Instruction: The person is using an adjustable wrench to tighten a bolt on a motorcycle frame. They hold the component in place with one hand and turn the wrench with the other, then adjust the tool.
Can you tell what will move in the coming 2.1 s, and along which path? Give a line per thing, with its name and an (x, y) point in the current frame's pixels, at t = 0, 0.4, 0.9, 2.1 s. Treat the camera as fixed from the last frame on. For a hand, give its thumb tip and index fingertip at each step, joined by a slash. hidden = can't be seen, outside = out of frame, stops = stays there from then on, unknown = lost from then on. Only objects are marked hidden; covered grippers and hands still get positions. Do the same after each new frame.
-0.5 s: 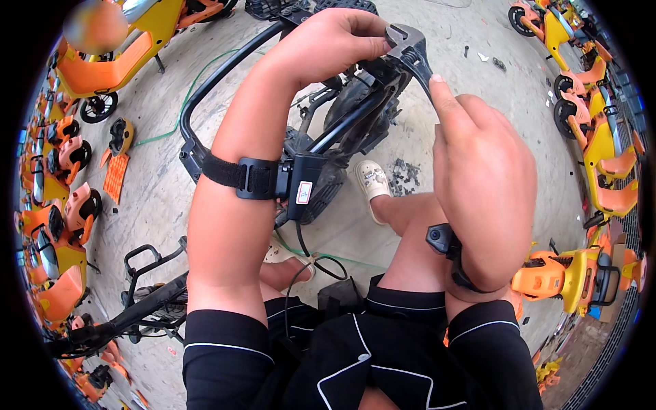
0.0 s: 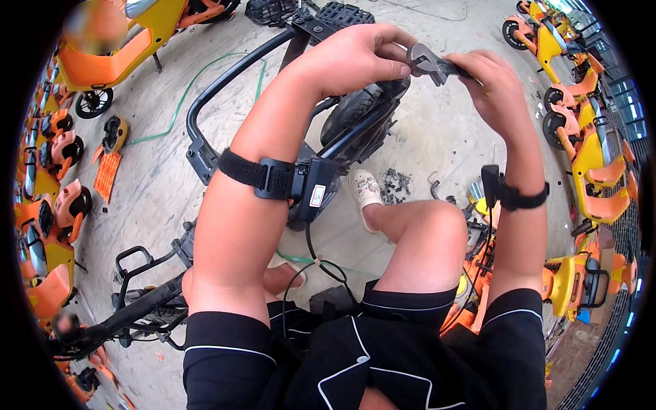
adjustable wrench: (444, 68) (408, 50) (460, 106) (403, 99)
left hand: (407, 70)/(413, 47) (401, 69)/(401, 49) (393, 75)/(401, 74) (383, 84)/(376, 69)
right hand: (467, 75)/(449, 57) (406, 38)/(398, 25) (466, 75)/(453, 68) (413, 75)/(409, 75)

